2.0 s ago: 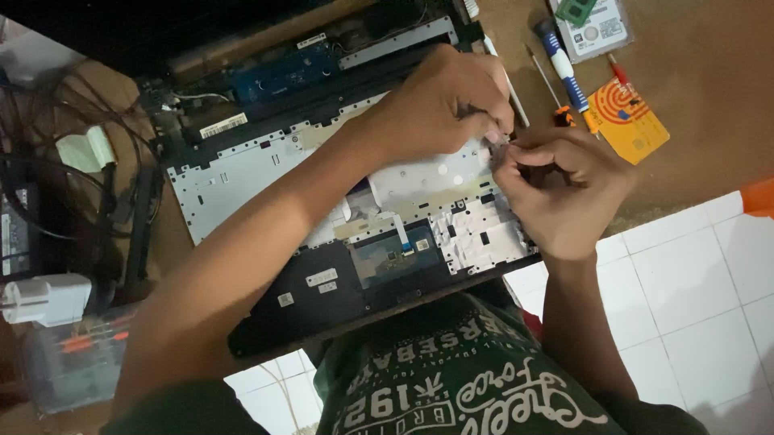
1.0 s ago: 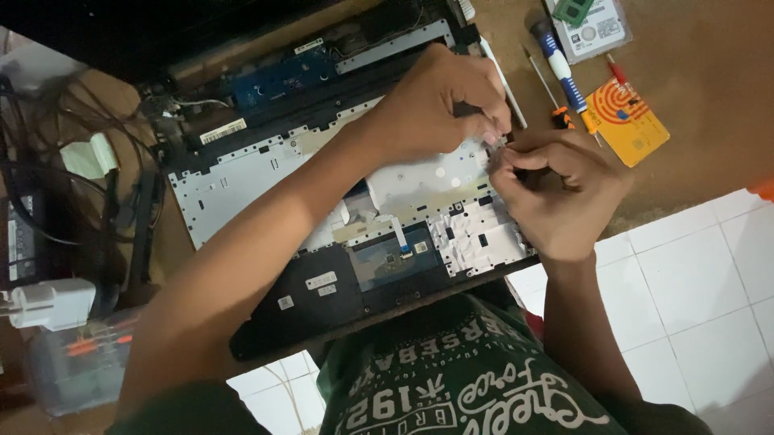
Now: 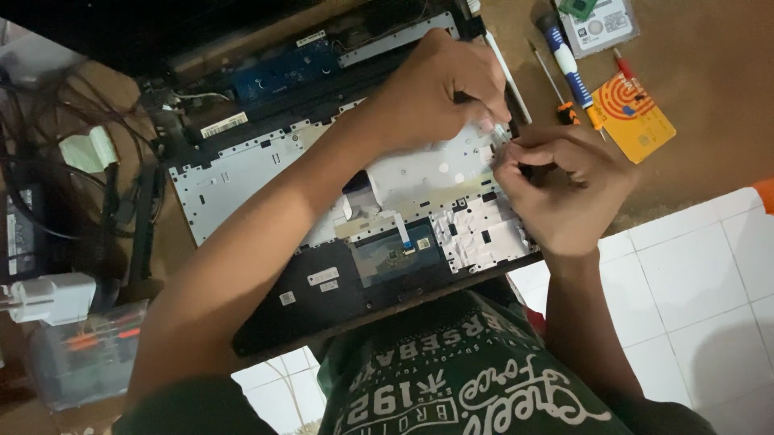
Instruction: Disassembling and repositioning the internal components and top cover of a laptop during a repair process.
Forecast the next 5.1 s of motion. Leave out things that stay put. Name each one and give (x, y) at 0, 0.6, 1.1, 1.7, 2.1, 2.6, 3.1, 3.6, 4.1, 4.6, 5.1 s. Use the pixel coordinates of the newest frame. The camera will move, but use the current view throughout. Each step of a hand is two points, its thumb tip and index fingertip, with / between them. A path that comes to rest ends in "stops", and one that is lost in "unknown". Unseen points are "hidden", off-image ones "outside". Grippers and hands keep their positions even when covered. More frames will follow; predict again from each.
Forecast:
left hand: (497, 117)/(507, 122) (494, 117)/(501, 126) (495, 117)/(507, 116) (493, 126)/(504, 125) (491, 125)/(501, 125) (494, 125)/(502, 126) (492, 127)/(502, 126) (493, 128)/(501, 127) (486, 131)/(502, 131) (449, 126)/(445, 137) (361, 257)/(341, 229)
right hand: (501, 144)/(507, 152) (502, 147)/(504, 151) (532, 139)/(525, 132) (507, 148)/(520, 125) (508, 147)/(518, 133) (510, 155)/(520, 138) (525, 147)/(522, 136) (510, 150)/(517, 132) (547, 149)/(539, 141) (536, 179)/(529, 169) (473, 231)/(457, 216)

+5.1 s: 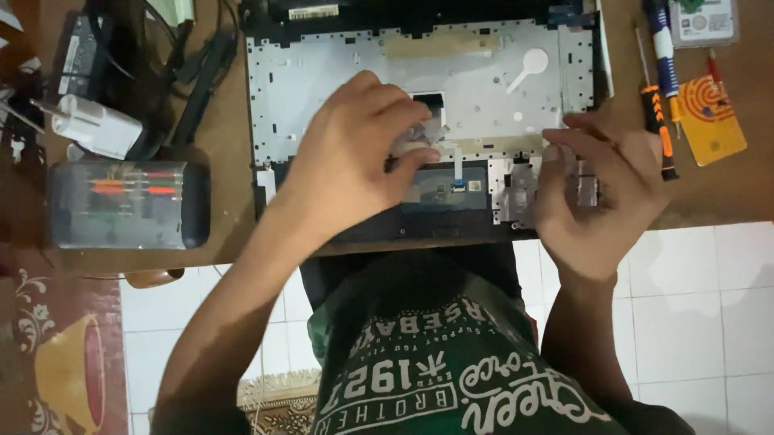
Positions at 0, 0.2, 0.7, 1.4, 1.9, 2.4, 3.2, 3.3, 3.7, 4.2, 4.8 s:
left hand: (435, 153)/(425, 117) (429, 136)/(435, 131) (420, 127)/(424, 94) (412, 129)/(405, 81) (437, 137)/(422, 89) (268, 152)/(236, 131) (309, 133)/(252, 110) (303, 126)/(255, 100) (285, 142)/(254, 104) (279, 181)/(241, 115) (299, 180)/(245, 120)
right hand: (557, 153)/(548, 132) (538, 148)/(531, 137) (574, 143)/(569, 138) (592, 135)/(584, 128) (588, 140)/(583, 124) (599, 138)/(612, 110) (573, 119)/(570, 108) (573, 127)/(590, 102) (556, 141)/(592, 96) (564, 148)/(589, 103) (553, 142)/(577, 93)

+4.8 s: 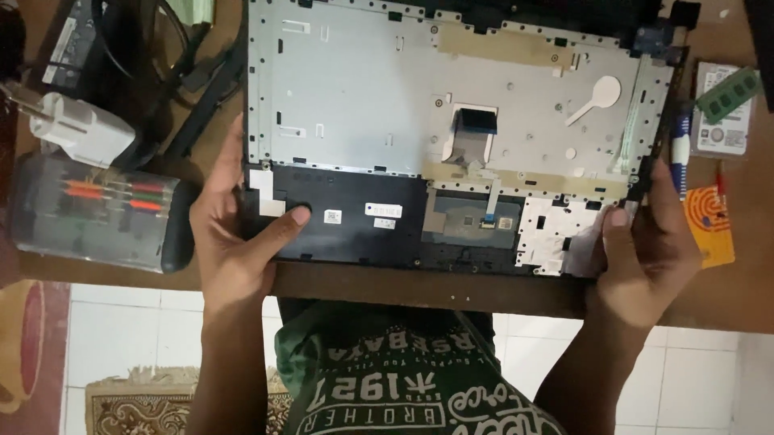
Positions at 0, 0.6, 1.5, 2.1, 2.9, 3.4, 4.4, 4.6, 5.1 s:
black laptop top cover with silver keyboard backplate: (455, 137) (454, 135) (458, 130) (459, 130) (468, 129) stops
left hand: (308, 210)/(242, 120) (310, 206)/(247, 117) (312, 200)/(268, 125) (313, 201)/(267, 124) (316, 199)/(268, 119) (318, 200)/(265, 122) (323, 200)/(273, 119) (324, 201)/(275, 120) (322, 202)/(269, 121)
right hand: (611, 211)/(655, 162) (611, 208)/(656, 162) (610, 204)/(655, 151) (610, 203)/(656, 158) (616, 201)/(665, 154) (617, 200)/(635, 157) (625, 196)/(644, 162) (623, 195)/(665, 147) (619, 193)/(620, 162)

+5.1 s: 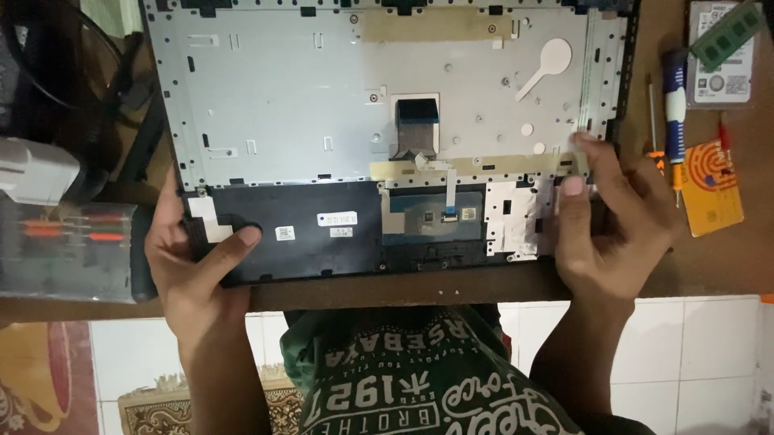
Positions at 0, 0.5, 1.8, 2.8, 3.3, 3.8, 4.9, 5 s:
black laptop top cover with silver keyboard backplate: (402, 130) (402, 137) (406, 141) (407, 145) (409, 149) (410, 143) (396, 120) (396, 109)
left hand: (258, 231)/(193, 152) (261, 234)/(199, 155) (266, 240)/(206, 162) (266, 246)/(204, 174) (270, 247)/(209, 169) (268, 238)/(217, 162) (399, 245)/(405, 230) (404, 244)/(406, 229)
right hand: (573, 178)/(576, 140) (586, 183)/(573, 161) (570, 181)/(581, 146) (595, 186)/(613, 148) (577, 195)/(625, 135) (590, 187)/(575, 161) (607, 188)/(645, 150) (602, 184)/(634, 148)

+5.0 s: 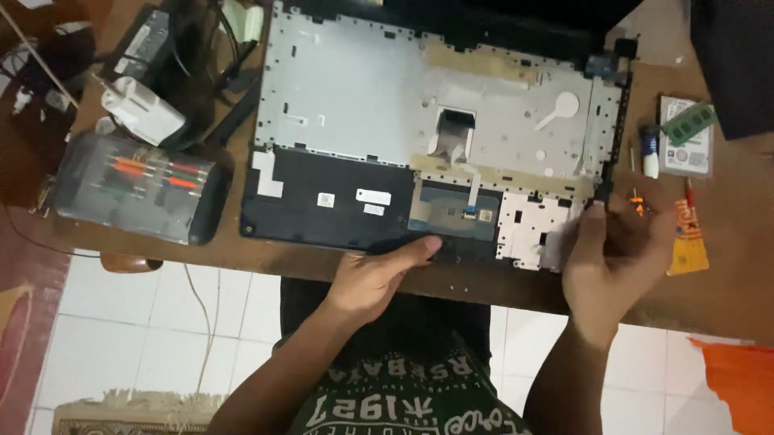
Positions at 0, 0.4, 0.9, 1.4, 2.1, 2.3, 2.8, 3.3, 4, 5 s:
black laptop top cover with silver keyboard backplate: (440, 137) (434, 149) (436, 137) (437, 137) (421, 129) (422, 130) (412, 138) (417, 140) (429, 143) (437, 137)
left hand: (426, 251)/(427, 241) (410, 279)/(430, 256) (432, 237)/(429, 224) (419, 258)/(425, 249) (413, 240)/(432, 225) (414, 255)/(427, 238) (420, 247)/(421, 209) (420, 249)/(427, 213) (414, 258)/(417, 219) (431, 251)/(426, 250)
right hand: (598, 212)/(624, 185) (589, 209)/(612, 191) (584, 204)/(610, 183) (584, 217)/(608, 193) (415, 237)/(403, 199) (394, 216)/(394, 168) (447, 221)/(440, 178) (417, 228)/(408, 189) (396, 242)/(386, 189) (599, 194)/(601, 166)

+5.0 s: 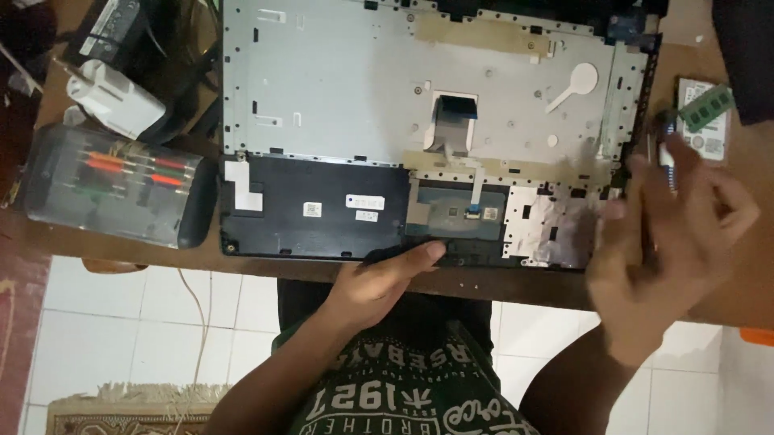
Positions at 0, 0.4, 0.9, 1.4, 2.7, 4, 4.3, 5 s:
black laptop top cover with silver keyboard backplate: (438, 128) (437, 126) (428, 130) (433, 140) stops
left hand: (432, 254)/(429, 250) (437, 247)/(413, 235) (419, 272)/(424, 251) (421, 279)/(425, 250) (418, 291)/(416, 275) (415, 300)/(413, 272) (413, 290)/(411, 274) (418, 270)/(403, 253)
right hand: (620, 196)/(623, 160) (641, 187)/(653, 152) (640, 145)/(676, 104) (604, 153)/(634, 98) (603, 165)/(644, 105) (603, 135)/(620, 86) (606, 149)/(620, 88) (616, 169)/(626, 101)

